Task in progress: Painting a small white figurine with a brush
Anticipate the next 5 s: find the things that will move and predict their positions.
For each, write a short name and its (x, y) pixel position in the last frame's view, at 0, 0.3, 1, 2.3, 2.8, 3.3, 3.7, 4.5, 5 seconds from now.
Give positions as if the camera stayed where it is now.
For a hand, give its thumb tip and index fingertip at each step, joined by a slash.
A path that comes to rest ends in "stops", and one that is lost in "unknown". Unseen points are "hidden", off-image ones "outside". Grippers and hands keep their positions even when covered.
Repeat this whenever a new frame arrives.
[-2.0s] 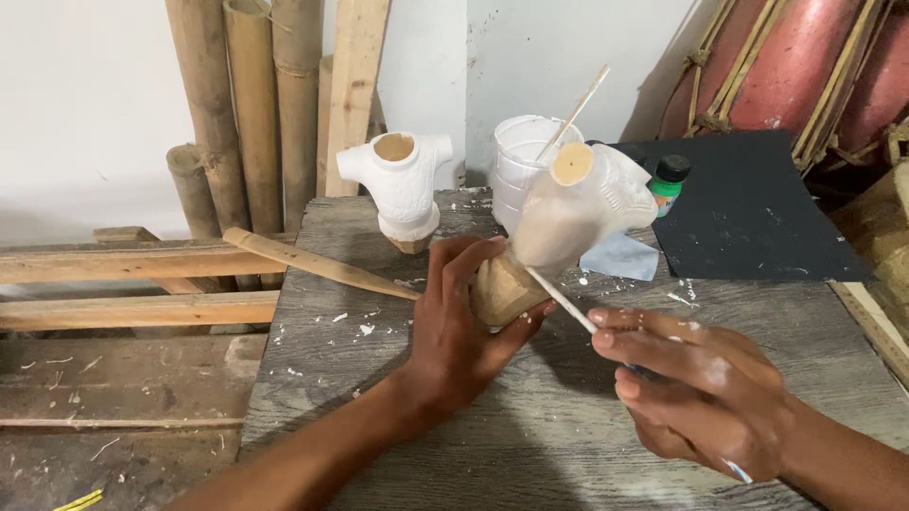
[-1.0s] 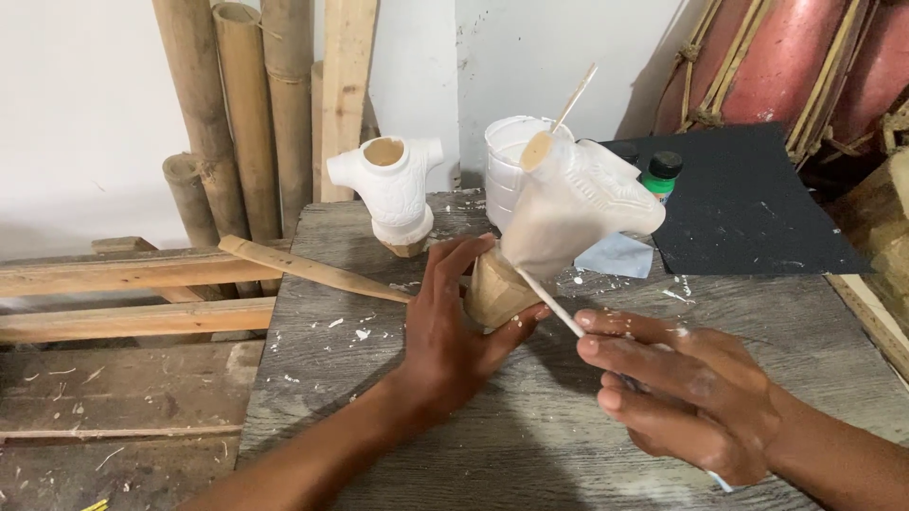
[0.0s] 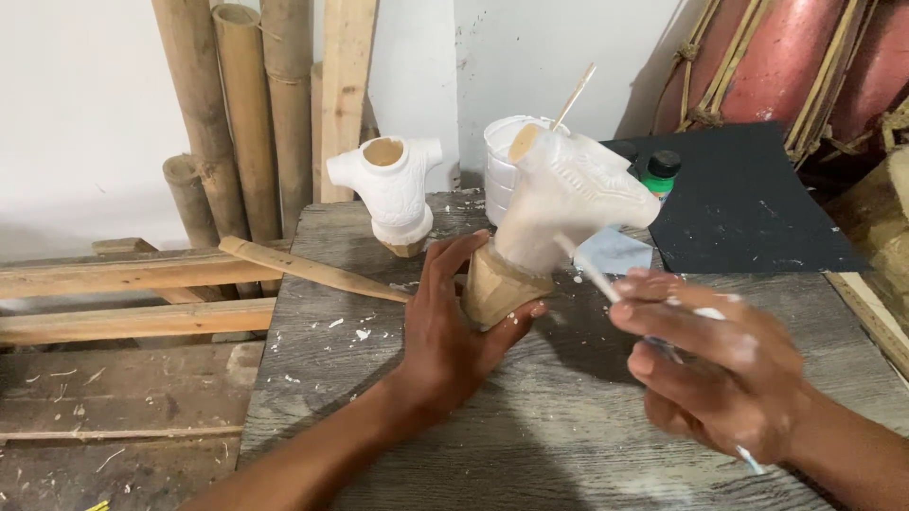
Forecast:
partly painted wooden torso figurine: (550, 219) (546, 215) (547, 226) (547, 224) (546, 225) (549, 231) (538, 221) (484, 205) (482, 197)
thin blue and white paintbrush: (653, 341) (624, 366) (628, 356) (635, 369) (638, 367) (629, 370) (636, 354) (635, 112) (622, 119)
left hand: (541, 313)/(478, 239) (535, 308)/(474, 237) (539, 308)/(480, 241) (536, 306)/(478, 241) (537, 302)/(479, 245) (533, 304)/(489, 245) (530, 299)/(474, 244) (509, 283)/(427, 230) (504, 278)/(427, 227)
right hand: (638, 365)/(636, 355) (626, 381)/(617, 375) (625, 371)/(620, 378) (625, 388)/(620, 387) (628, 383)/(616, 379) (625, 392)/(612, 387) (633, 362)/(613, 365) (610, 114)/(618, 111) (571, 164)/(572, 182)

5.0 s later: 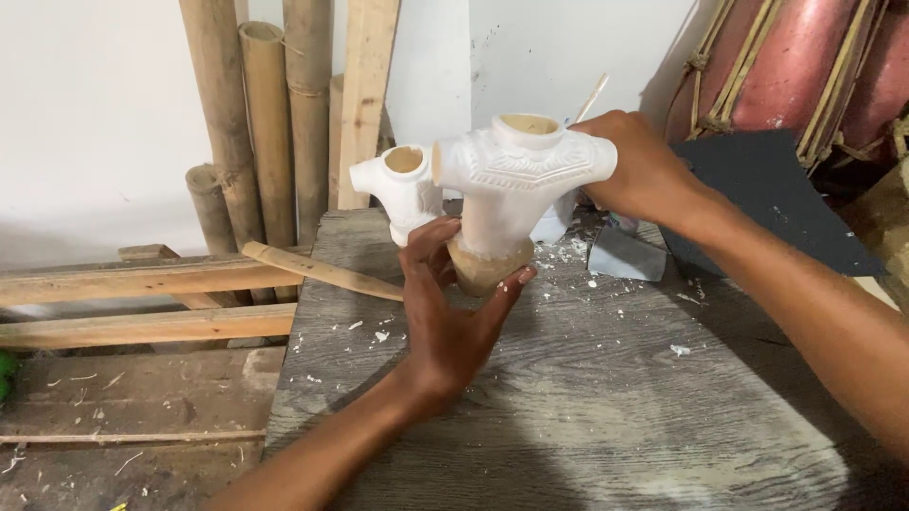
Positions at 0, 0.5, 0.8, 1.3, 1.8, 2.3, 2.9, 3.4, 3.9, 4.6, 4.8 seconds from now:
partly painted wooden torso figurine: (504, 202) (502, 199) (504, 199) (501, 200) (504, 199) (495, 194) (488, 189) (491, 190) (498, 190) (534, 210) (544, 217)
thin blue and white paintbrush: (638, 126) (627, 132) (667, 127) (665, 154) (646, 127) (647, 123) (649, 118) (658, 132) (670, 143) (670, 200) (666, 253)
left hand: (525, 278)/(452, 230) (523, 275)/(452, 226) (524, 274)/(453, 227) (527, 273)/(451, 223) (523, 270)/(455, 223) (530, 263)/(445, 215) (516, 262)/(444, 218) (520, 264)/(447, 219) (522, 264)/(452, 220) (548, 285)/(482, 233) (551, 291)/(488, 235)
right hand: (587, 170)/(589, 187) (629, 87)/(609, 115) (691, 109)/(667, 121) (698, 150)/(684, 151) (625, 138)/(616, 138) (573, 166)/(557, 146) (688, 83)/(656, 94) (692, 120)/(682, 119) (721, 139)/(721, 135) (728, 196)/(719, 185) (712, 264)/(704, 271)

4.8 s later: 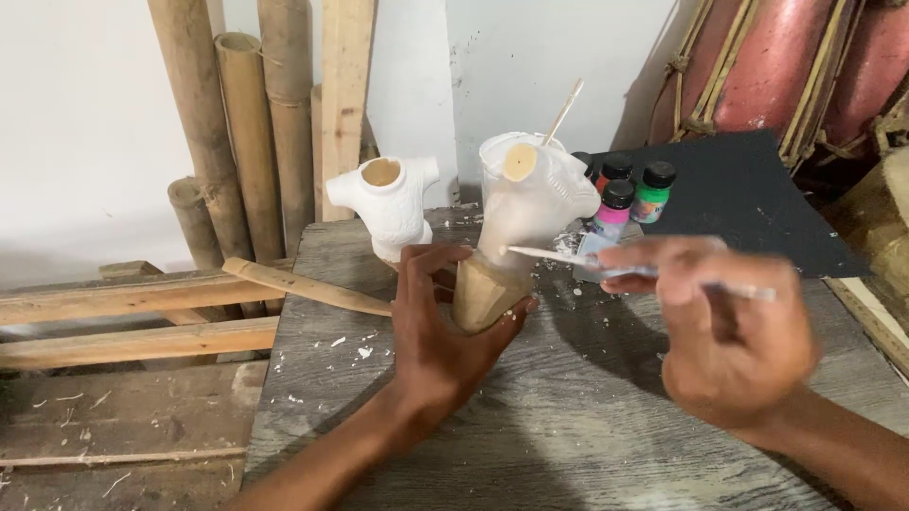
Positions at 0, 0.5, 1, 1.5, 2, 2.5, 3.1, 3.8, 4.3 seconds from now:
partly painted wooden torso figurine: (517, 230) (513, 233) (511, 237) (512, 234) (513, 233) (513, 236) (517, 240) (525, 240) (536, 248)
thin blue and white paintbrush: (636, 270) (619, 290) (598, 332) (610, 319) (630, 291) (607, 328) (633, 314) (609, 321) (624, 322)
left hand: (527, 305)/(459, 250) (519, 298)/(462, 249) (510, 298)/(461, 252) (516, 300)/(461, 252) (518, 299)/(461, 250) (514, 297)/(466, 252) (513, 296)/(475, 259) (510, 295)/(485, 268) (501, 306)/(498, 275)
right hand: (681, 281)/(675, 287) (670, 328)/(637, 328) (659, 362)/(626, 364) (655, 350)/(637, 351) (667, 343)/(647, 335) (645, 357)/(629, 366) (676, 355)/(644, 358) (673, 372)/(652, 357) (694, 371)/(671, 362)

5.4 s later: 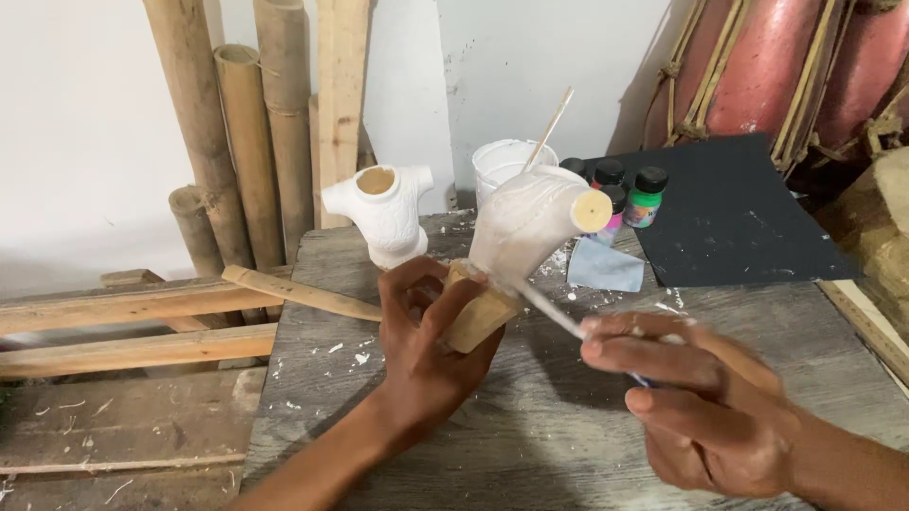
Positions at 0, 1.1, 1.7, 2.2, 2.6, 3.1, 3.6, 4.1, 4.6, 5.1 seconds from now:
thin blue and white paintbrush: (608, 351) (610, 345) (608, 337) (602, 339) (600, 336) (624, 305) (605, 332) (604, 330) (606, 324) (609, 338)
right hand: (659, 386)/(638, 386) (649, 409)/(638, 393) (662, 376)/(635, 371) (645, 368)/(628, 374) (645, 383)/(630, 372) (679, 354)/(650, 345) (655, 360)/(624, 363) (638, 374)/(605, 358) (635, 370)/(605, 360) (623, 377)/(613, 369)

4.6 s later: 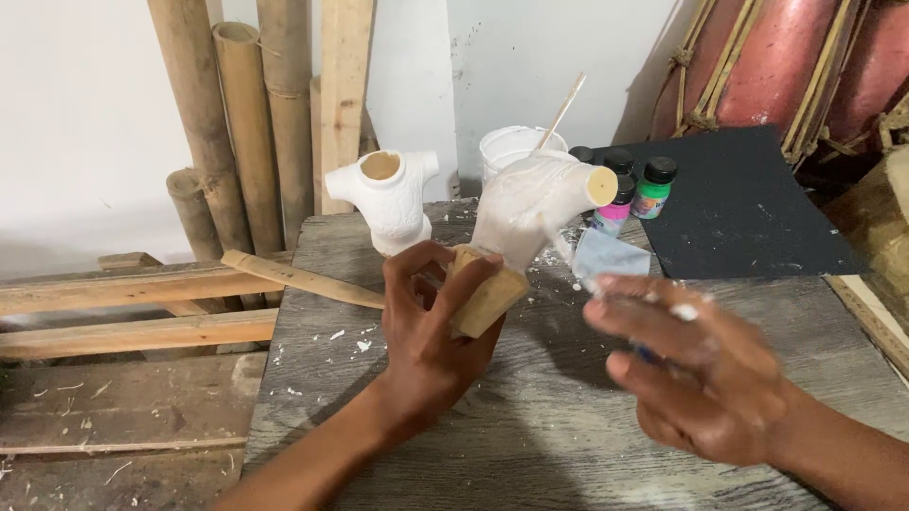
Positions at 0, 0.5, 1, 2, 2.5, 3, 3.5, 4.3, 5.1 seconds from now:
thin blue and white paintbrush: (618, 319) (621, 334) (629, 329) (630, 295) (627, 284) (608, 309) (609, 300) (604, 317) (616, 305)
left hand: (510, 288)/(491, 261) (510, 290)/(485, 261) (504, 292)/(474, 253) (511, 294)/(466, 248) (518, 295)/(461, 239) stops
right hand: (644, 366)/(618, 356) (633, 373)/(624, 365) (644, 378)/(622, 360) (690, 340)/(671, 333) (685, 315)/(668, 316) (650, 331)/(649, 307) (657, 326)/(627, 323) (659, 364)/(620, 349) (662, 344)/(626, 341)

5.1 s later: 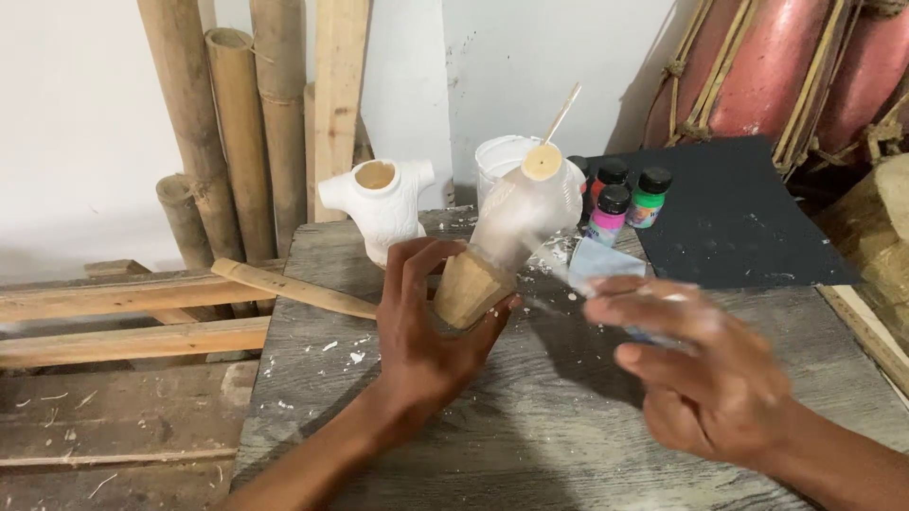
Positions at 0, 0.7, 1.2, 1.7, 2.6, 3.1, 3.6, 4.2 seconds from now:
partly painted wooden torso figurine: (508, 233) (518, 229) (495, 215) (466, 203) (452, 203) (470, 205) (486, 207) (490, 214)
thin blue and white paintbrush: (614, 315) (603, 327) (632, 299) (598, 132) (605, 143) (624, 158) (631, 160) (645, 158)
left hand: (512, 299)/(457, 247) (526, 304)/(460, 250) (502, 295)/(440, 244) (486, 290)/(416, 237) (478, 282)/(412, 240) (489, 279)/(419, 240) (498, 282)/(428, 238) (501, 283)/(432, 238)
right hand: (660, 354)/(625, 352) (649, 374)/(635, 361) (705, 340)/(674, 332) (582, 159)/(553, 151) (639, 105)/(633, 121) (677, 159)/(672, 155) (655, 158)/(661, 158) (669, 149)/(676, 152)

